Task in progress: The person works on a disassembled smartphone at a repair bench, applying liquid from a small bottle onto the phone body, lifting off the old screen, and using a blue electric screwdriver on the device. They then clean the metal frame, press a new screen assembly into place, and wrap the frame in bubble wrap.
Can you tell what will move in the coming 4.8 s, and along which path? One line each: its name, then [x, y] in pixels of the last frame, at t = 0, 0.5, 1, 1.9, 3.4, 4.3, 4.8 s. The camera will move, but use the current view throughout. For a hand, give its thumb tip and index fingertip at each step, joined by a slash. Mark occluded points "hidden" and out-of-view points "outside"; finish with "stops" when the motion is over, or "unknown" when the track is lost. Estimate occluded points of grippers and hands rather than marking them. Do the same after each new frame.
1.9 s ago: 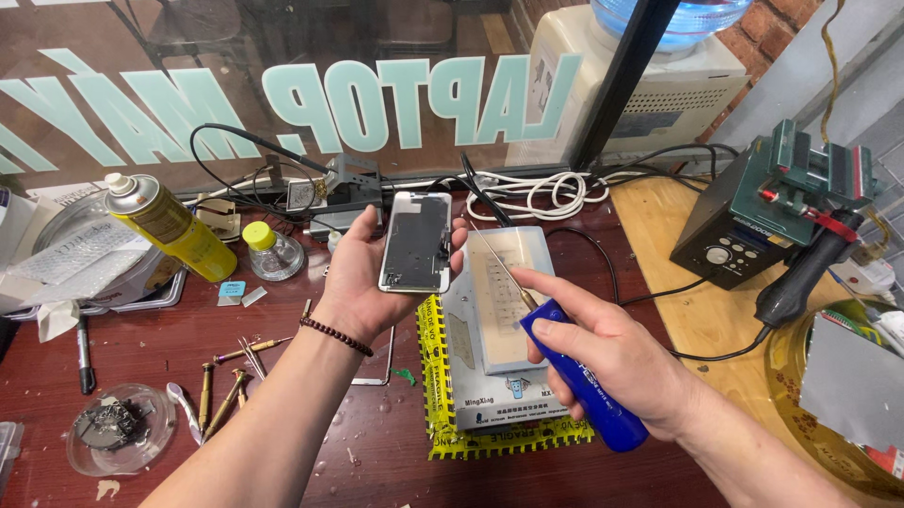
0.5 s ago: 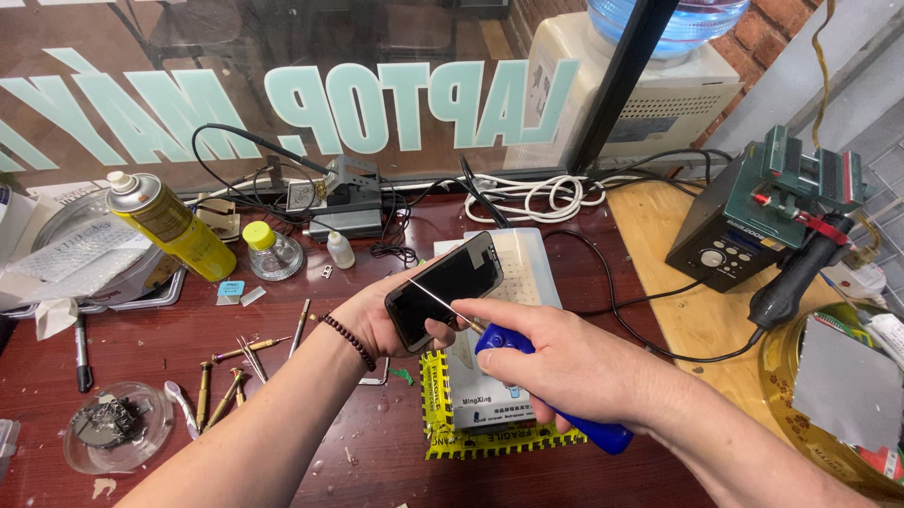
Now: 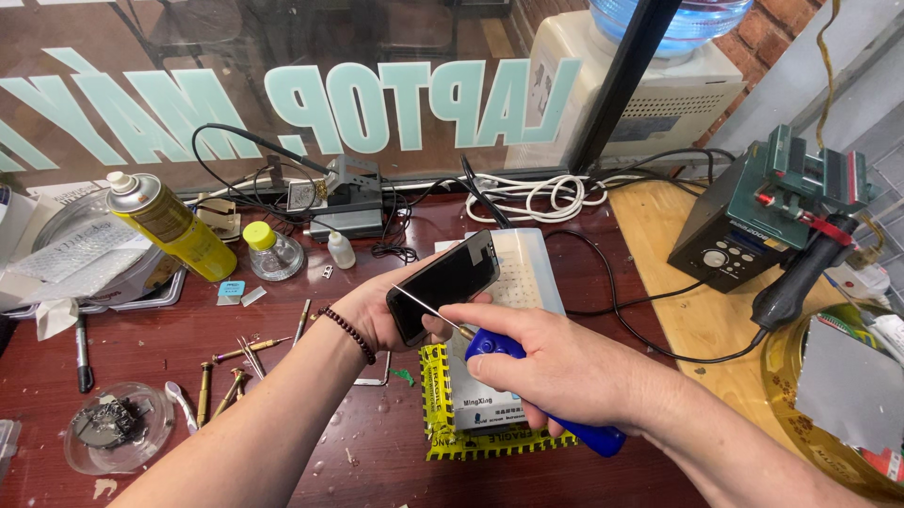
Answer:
black phone screen: [442, 288] [446, 286] [443, 291] [445, 292] [496, 299] [489, 307] [489, 307]
blue electric screwdriver: [537, 384] [536, 385] [576, 353] [593, 343] [621, 361] [415, 287] [302, 352]
left hand: [447, 248]/[478, 268] [453, 251]/[483, 268] [448, 253]/[484, 279] [454, 253]/[490, 271] [487, 266]/[502, 276] [443, 308]/[443, 298] [330, 376]/[295, 373]
right hand: [468, 367]/[437, 310] [467, 365]/[439, 308] [513, 326]/[490, 275] [526, 315]/[508, 264] [603, 328]/[604, 330] [414, 242]/[412, 239] [522, 244]/[541, 215]

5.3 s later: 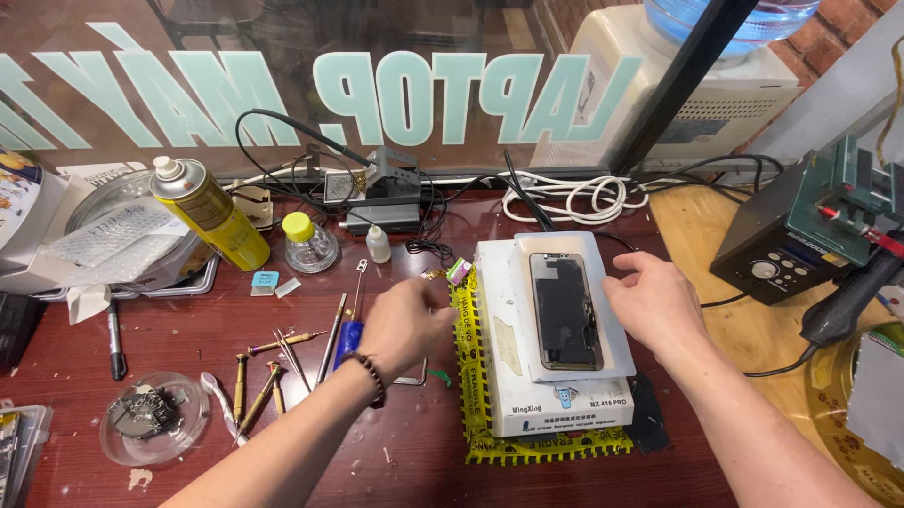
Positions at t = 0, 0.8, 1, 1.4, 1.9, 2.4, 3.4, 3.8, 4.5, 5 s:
black phone screen: [565, 310] [573, 311] [577, 310] [601, 304] [688, 324] [660, 330] hidden hidden [665, 338] [665, 338]
thin metal phone frame: [411, 367] [411, 367] [411, 367] [411, 367] [411, 367] [420, 338] [526, 301] [552, 306] [570, 294] [576, 297]
left hand: [457, 316]/[431, 309] [540, 310]/[524, 313] [548, 302]/[546, 308] [554, 288]/[564, 296] [526, 284]/[514, 306] [406, 334]/[395, 331] [542, 301]/[551, 297] [566, 308]/[576, 305] [531, 294]/[530, 300] [543, 295]/[542, 301]
right hand: [607, 284]/[619, 263] [592, 288]/[605, 279] [570, 292]/[594, 270] [567, 323]/[596, 254] [663, 348]/[707, 298] [640, 358]/[669, 322] [561, 267]/[548, 259] [581, 274]/[576, 257] [603, 281]/[597, 279] [603, 298]/[600, 280]

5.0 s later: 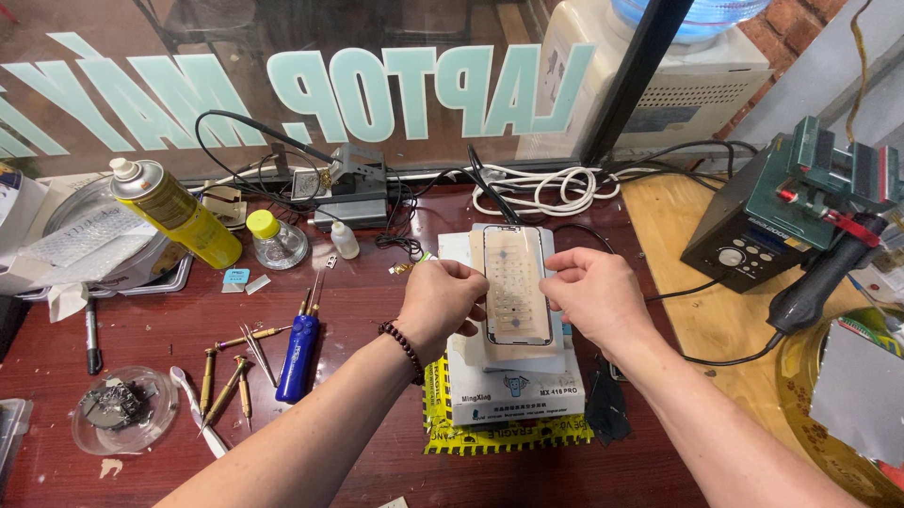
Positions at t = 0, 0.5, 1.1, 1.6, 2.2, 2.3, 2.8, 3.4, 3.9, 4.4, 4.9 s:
slim metal scraper knife: [304, 303] [304, 303] [304, 303] [295, 293] [561, 298] [614, 304] [573, 297] [567, 298] [560, 299] hidden hidden
left hand: [488, 284]/[488, 290] [419, 301]/[411, 321] [280, 341]/[281, 336] [300, 313]/[295, 316] [488, 289]/[480, 290] [485, 270]/[478, 266] [494, 250]/[489, 235] [461, 279]/[434, 268] [537, 299]/[464, 230] [497, 257]/[468, 237] [476, 249]/[470, 240]
right hand: [547, 286]/[549, 268] [487, 263]/[484, 247] [392, 300]/[395, 296] [411, 311]/[411, 306] [546, 268]/[549, 245] [593, 272]/[591, 249] [567, 310]/[562, 295] [570, 298]/[563, 286] [565, 312]/[558, 282] [562, 303]/[548, 286] [563, 300]/[549, 286]

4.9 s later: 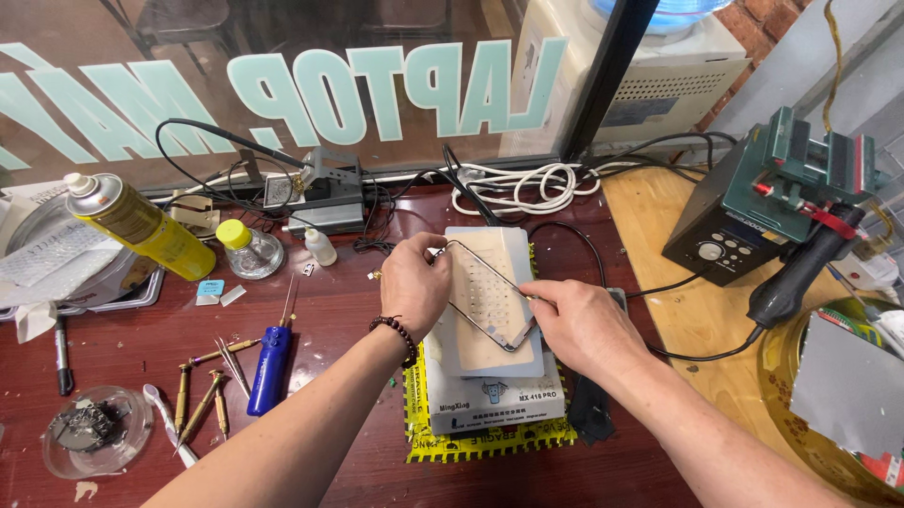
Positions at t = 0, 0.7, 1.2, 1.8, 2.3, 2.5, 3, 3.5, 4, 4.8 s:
thin metal phone frame: [483, 294] [447, 291] [315, 284] [320, 280] [367, 257] [449, 225] [510, 269] [485, 286] [486, 297] [496, 298]
slim metal scraper knife: hidden [488, 257] [405, 287] [403, 288] [450, 279] [523, 264] [574, 312] [536, 277] [535, 283] [558, 287]
bubble wrap sleeve: [54, 258] [54, 258] [54, 258] [33, 248] [88, 269] [244, 297] [488, 293] [489, 295] [481, 293] [488, 291]
left hand: [449, 252]/[444, 243] [395, 235]/[395, 237] [46, 268]/[57, 279] [12, 286]/[34, 290] [128, 310]/[145, 308] [277, 365]/[282, 355] [482, 355]/[447, 329] [473, 315]/[445, 260] [489, 318]/[465, 251] [519, 329]/[498, 263]
right hand: [536, 303]/[523, 288] [473, 278]/[470, 275] [343, 267]/[347, 273] [348, 258]/[351, 268] [401, 245]/[400, 251] [488, 224]/[487, 231] [543, 274]/[544, 279] [517, 289]/[517, 293] [513, 300]/[522, 297] [530, 291]/[537, 287]

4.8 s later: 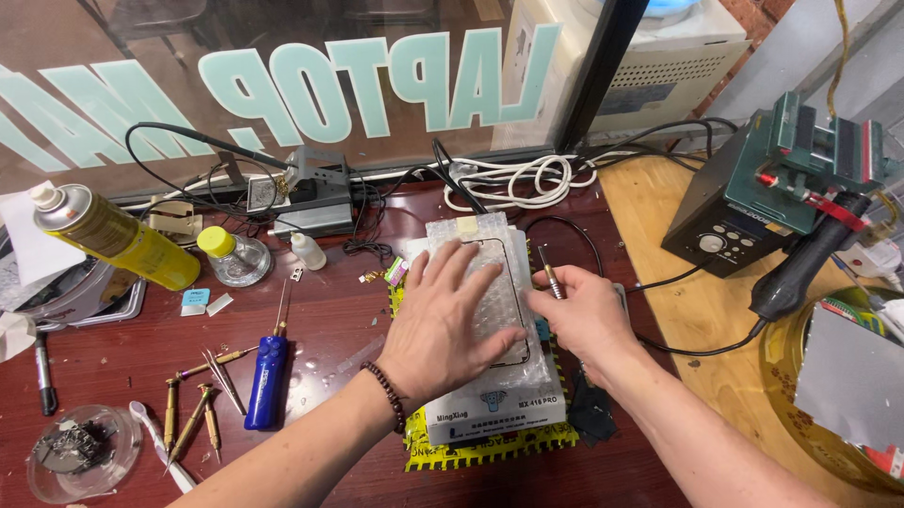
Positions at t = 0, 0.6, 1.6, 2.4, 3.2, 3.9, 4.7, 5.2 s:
thin metal phone frame: [492, 301] [480, 303] [463, 290] [458, 283] stops
bubble wrap sleeve: [483, 296] [477, 300] [459, 295] stops
left hand: [517, 333]/[492, 265] [455, 304]/[434, 291] [510, 320]/[474, 263] [504, 322]/[455, 261] [502, 324]/[477, 290] stops
right hand: [526, 291]/[534, 286] [511, 303]/[523, 305] [530, 298]/[543, 281] [513, 282]/[498, 268] [512, 284]/[500, 273] [494, 270]/[482, 259] [488, 265]/[477, 254] [498, 250]/[485, 237]

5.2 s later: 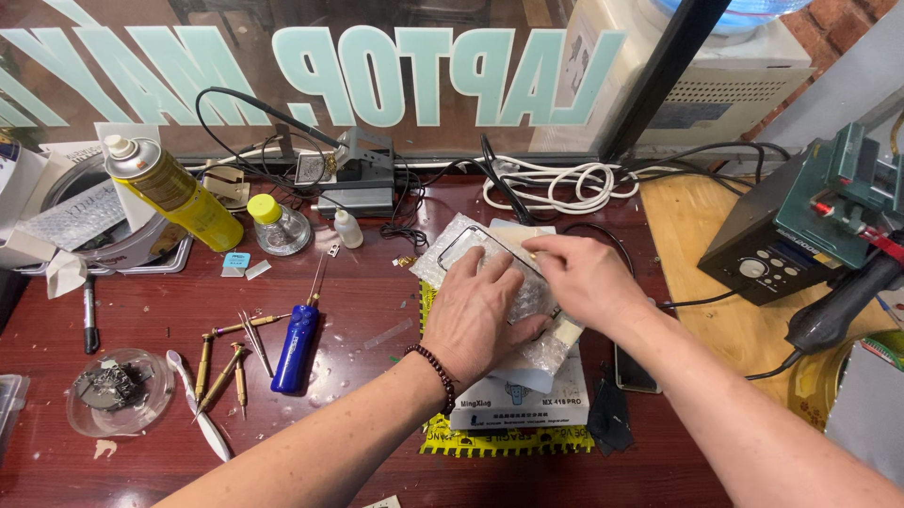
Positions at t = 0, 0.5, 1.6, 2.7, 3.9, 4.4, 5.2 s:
thin metal phone frame: [496, 274] [504, 282] [502, 282] [502, 282] [497, 334] [501, 325] [504, 325]
bubble wrap sleeve: [494, 286] [498, 293] [497, 293] [498, 292] [522, 307] [522, 307] [496, 294]
left hand: [542, 323]/[517, 282] [544, 325]/[516, 275] [545, 323]/[516, 265] [546, 325]/[518, 266] [483, 269]/[483, 266] [522, 283]/[489, 257] [538, 313]/[500, 273]
right hand: [541, 252]/[528, 238] [576, 306]/[569, 288] [569, 305]/[564, 288] [570, 307]/[563, 290] [590, 284]/[585, 269] [560, 301]/[555, 287] [562, 302]/[556, 287]

